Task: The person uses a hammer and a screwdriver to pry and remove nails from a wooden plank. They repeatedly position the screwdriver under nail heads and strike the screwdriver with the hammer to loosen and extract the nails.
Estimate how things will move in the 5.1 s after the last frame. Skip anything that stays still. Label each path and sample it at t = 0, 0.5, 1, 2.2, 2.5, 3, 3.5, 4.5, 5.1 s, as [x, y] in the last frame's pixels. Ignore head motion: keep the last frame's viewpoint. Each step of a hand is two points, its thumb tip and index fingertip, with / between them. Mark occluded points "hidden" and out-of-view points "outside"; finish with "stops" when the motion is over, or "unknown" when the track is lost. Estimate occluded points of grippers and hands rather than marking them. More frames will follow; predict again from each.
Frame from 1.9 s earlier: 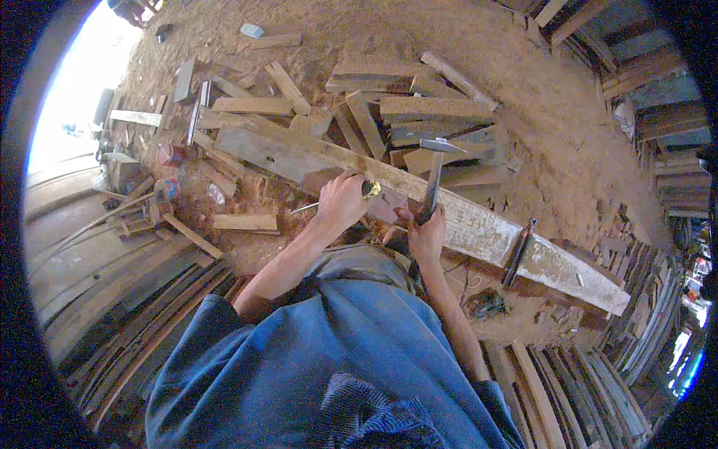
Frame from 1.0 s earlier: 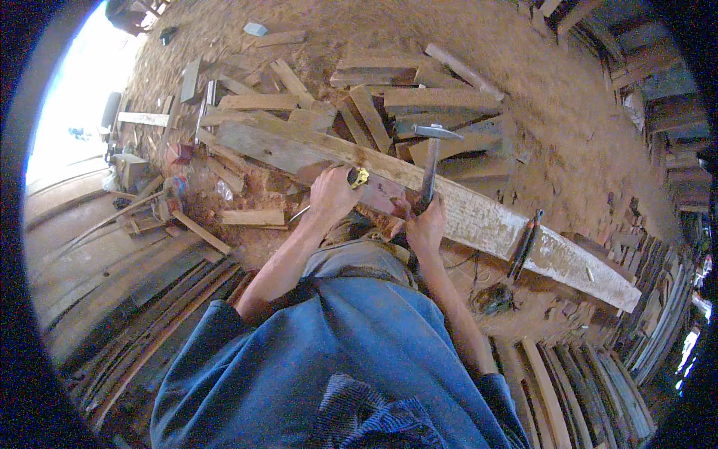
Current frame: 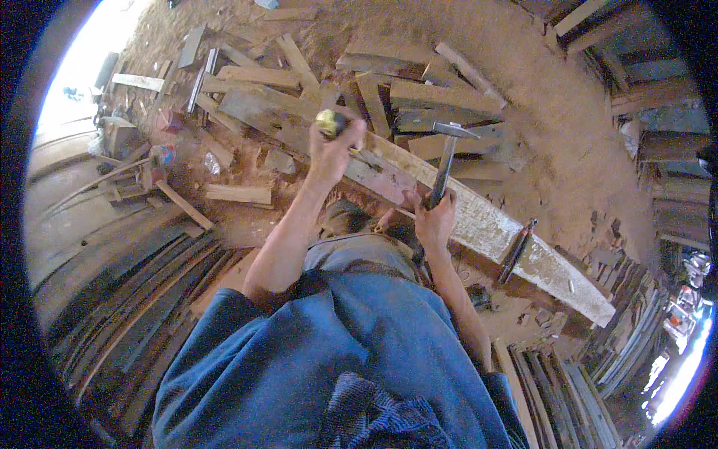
hammer with dark handle: [441, 177] [462, 157] [481, 71] [456, 192] [453, 198] [456, 201] [458, 194] [464, 196] [495, 263]
yellow and black screwdriver: [341, 134] [376, 129] [384, 127] [360, 145] [354, 150] [335, 150] [364, 164] [361, 144] [442, 203]
left hand: [362, 120]/[355, 121] [402, 132]/[390, 143] [405, 134]/[391, 143] [346, 145]/[346, 139] [338, 147]/[332, 140] [326, 157]/[319, 134] [347, 178]/[339, 165] [392, 159]/[376, 144] [448, 219]/[457, 191]
right hand: [410, 193]/[434, 194] [468, 200]/[484, 181] [479, 149]/[505, 115] [424, 196]/[444, 199] [419, 196]/[442, 196] [421, 198]/[438, 198] [420, 194]/[440, 197] [432, 196]/[448, 199] [476, 262]/[479, 256]

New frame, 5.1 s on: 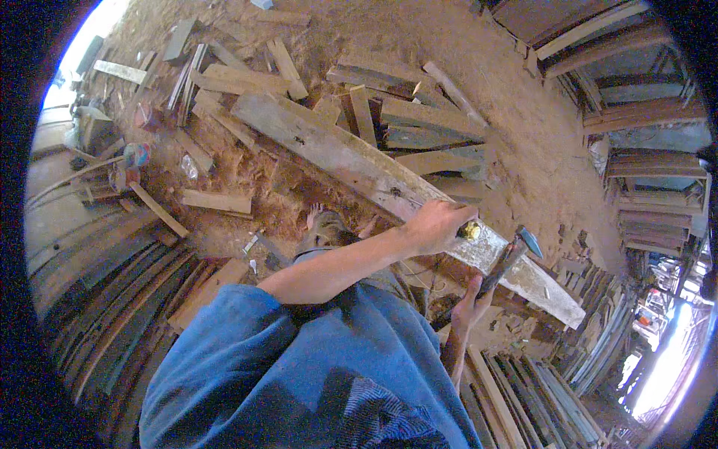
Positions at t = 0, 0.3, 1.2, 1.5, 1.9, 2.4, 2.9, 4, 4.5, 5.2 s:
hammer with dark handle: [494, 276] [507, 284] [489, 277] [486, 277] [507, 305] [509, 298] [501, 291] [428, 157] [449, 129] [453, 222]
yellow and black screwdriver: [458, 226] [451, 222] [444, 211] [443, 211] [446, 205] [437, 214] [372, 141] [378, 152] [380, 152] [368, 175]
short grey and pink wooden plank: [334, 155] [334, 155] [334, 155] [334, 155] [334, 155] [334, 155] [334, 155] [334, 155] [334, 155] [346, 175]
left hand: [463, 240]/[471, 216] [463, 235]/[465, 215] [451, 230]/[457, 203] [454, 218]/[454, 204] [462, 209]/[467, 200] [460, 219]/[463, 211] [395, 125]/[383, 125] [406, 149]/[394, 158] [409, 153]/[397, 159] [348, 172]/[345, 166]
right hand: [478, 276]/[479, 270] [496, 293]/[494, 283] [471, 302]/[487, 290] [468, 301]/[474, 293] [490, 314]/[482, 310] [495, 304]/[483, 305] [480, 298]/[480, 293] [454, 189]/[464, 159] [464, 175]/[480, 159] [421, 223]/[433, 226]

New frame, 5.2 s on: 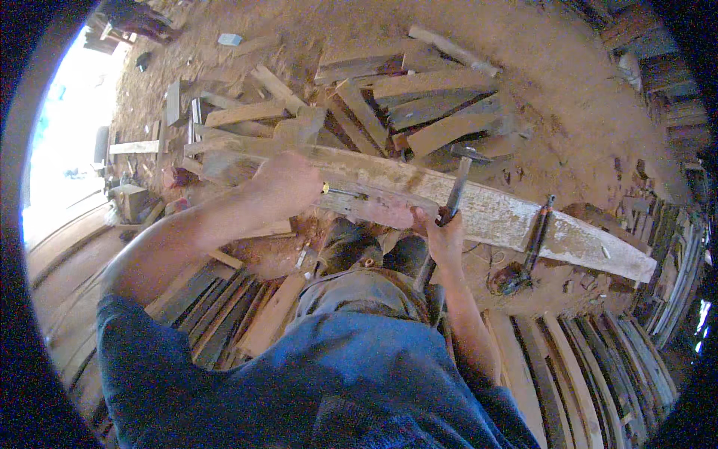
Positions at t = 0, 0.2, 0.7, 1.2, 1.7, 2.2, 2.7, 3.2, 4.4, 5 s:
hammer with dark handle: [452, 204] [451, 210] [451, 217] [449, 219] [449, 215] [483, 232] [482, 229] [482, 235] stops
yellow and black screwdriver: [324, 189] [315, 187] [309, 199] [303, 199] [274, 174] [295, 245] [303, 255] [305, 257] [305, 227] [317, 197]
short grey and pink wooden plank: [320, 189] [317, 190] [318, 193] [320, 192] [319, 193] [311, 219] [315, 222] [314, 215] [316, 199] [316, 193]
left hand: [300, 194]/[298, 188] [298, 194]/[293, 181] [288, 214]/[288, 191] [291, 206]/[287, 185] [279, 195]/[261, 175] [295, 230]/[287, 231] [295, 236]/[289, 243] [296, 237]/[291, 243] [302, 218]/[301, 210] [311, 202]/[308, 186]
right hand: [418, 213]/[439, 210] [418, 218]/[435, 215] [425, 224]/[434, 215] [420, 225]/[430, 215] [430, 226]/[436, 216] [482, 245]/[495, 238] [471, 240]/[489, 235] [369, 260]/[369, 233] [390, 245]/[390, 218] [404, 228]/[418, 202]

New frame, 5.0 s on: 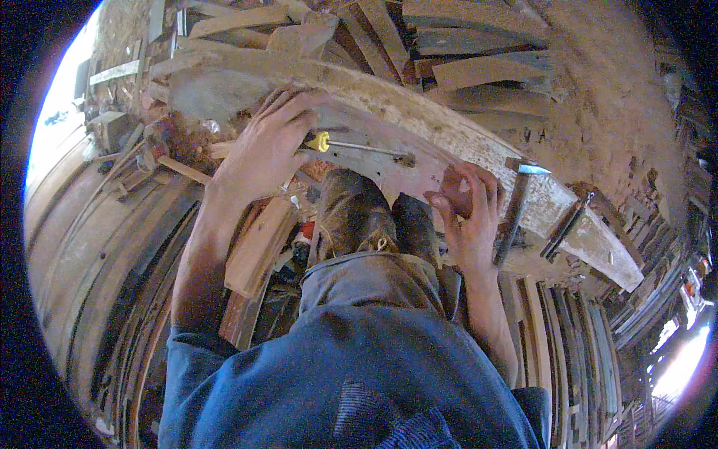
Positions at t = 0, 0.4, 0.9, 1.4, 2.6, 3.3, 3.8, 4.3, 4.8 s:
yellow and black screwdriver: [323, 141] [415, 189] [549, 223] [549, 220] [542, 210] stops
short grey and pink wooden plank: [323, 137] [329, 134] [334, 134] [348, 144] [352, 85] [377, 131] [348, 129] stops
left hand: [313, 148]/[312, 124] [427, 205]/[408, 173] [393, 172]/[391, 157] [397, 159]/[388, 145] [415, 99]/[411, 65] [411, 161]/[426, 111] [376, 156]/[385, 115] [404, 164]/[398, 146] [403, 148]/[395, 129]
right hand: [437, 198]/[462, 170] [407, 237]/[425, 201] [520, 237]/[533, 222] [530, 226]/[542, 220] [525, 215]/[548, 215] [527, 214]/[546, 217] [534, 221]/[548, 224] [548, 224]/[563, 227] [548, 225]/[560, 228]

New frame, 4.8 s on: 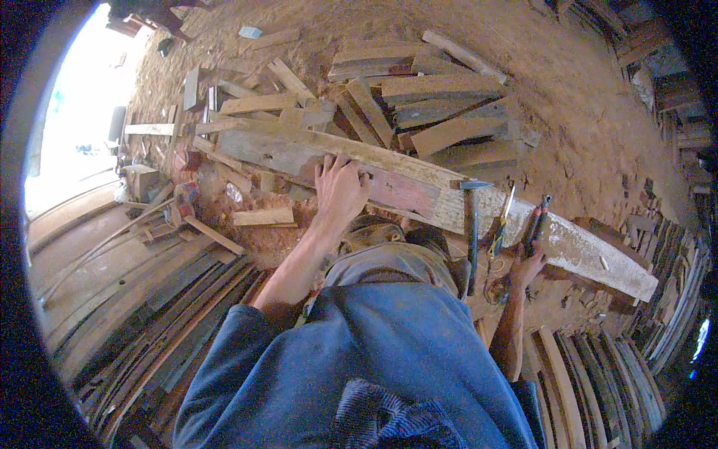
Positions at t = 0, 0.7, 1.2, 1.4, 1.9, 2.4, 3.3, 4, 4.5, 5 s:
short grey and pink wooden plank: [323, 168] [322, 169] [323, 169] [323, 172] [327, 181] [324, 185] [321, 187] [317, 189] [320, 188] [332, 181]
dark pincers with orange band: [535, 228] [535, 228] [550, 240] [524, 228] [362, 264] [326, 256] [329, 235] [343, 233] [336, 225] [357, 241]
left hand: [363, 179]/[357, 168] [362, 187]/[358, 175] [329, 183]/[314, 135] [305, 177]/[308, 122] [296, 185]/[312, 164] [299, 185]/[312, 172] [297, 185]/[309, 174] [295, 185]/[306, 175] [293, 183]/[306, 173] [297, 176]/[309, 153]
right hand: [521, 244]/[535, 244] [521, 245]/[533, 244] [530, 245]/[526, 243] [508, 242]/[503, 241] [358, 296]/[360, 272] [328, 279]/[331, 252] [348, 259]/[337, 236] [364, 257]/[353, 235] [349, 247]/[349, 229] [340, 273]/[353, 259]

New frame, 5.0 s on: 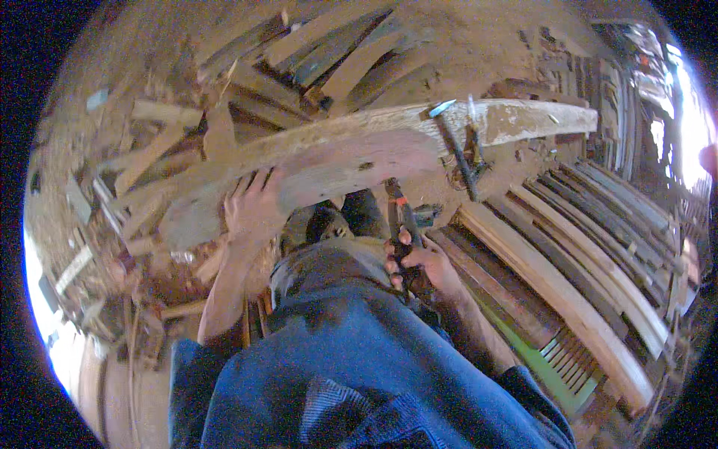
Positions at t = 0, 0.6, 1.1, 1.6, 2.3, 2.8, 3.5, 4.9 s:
hammer with dark handle: [455, 149] [455, 149] [455, 149] [455, 149] [455, 149] [461, 157] [470, 145] [543, 133]
yellow and black screwdriver: [472, 130] [472, 130] [472, 130] [472, 130] [472, 129] [428, 185] [274, 166] [316, 130]
short grey and pink wooden plank: [305, 180] [285, 172] [285, 173] [269, 172] stops
dark pincers with orange band: [404, 222] [423, 248] [475, 219] [501, 131] stops
left hand: [277, 201]/[274, 168] [270, 204]/[257, 163] [269, 213]/[255, 190] [336, 223]/[328, 210] [432, 202]/[427, 182] [433, 188]/[437, 164] [272, 151]/[265, 136] [340, 130]/[310, 106]
right hand: [404, 260]/[404, 239] [408, 254]/[405, 253] [460, 221]/[459, 220] [487, 143]/[496, 139] [470, 144]/[474, 139] [467, 168]/[461, 156] [462, 154]/[465, 142] [499, 244]/[493, 181]

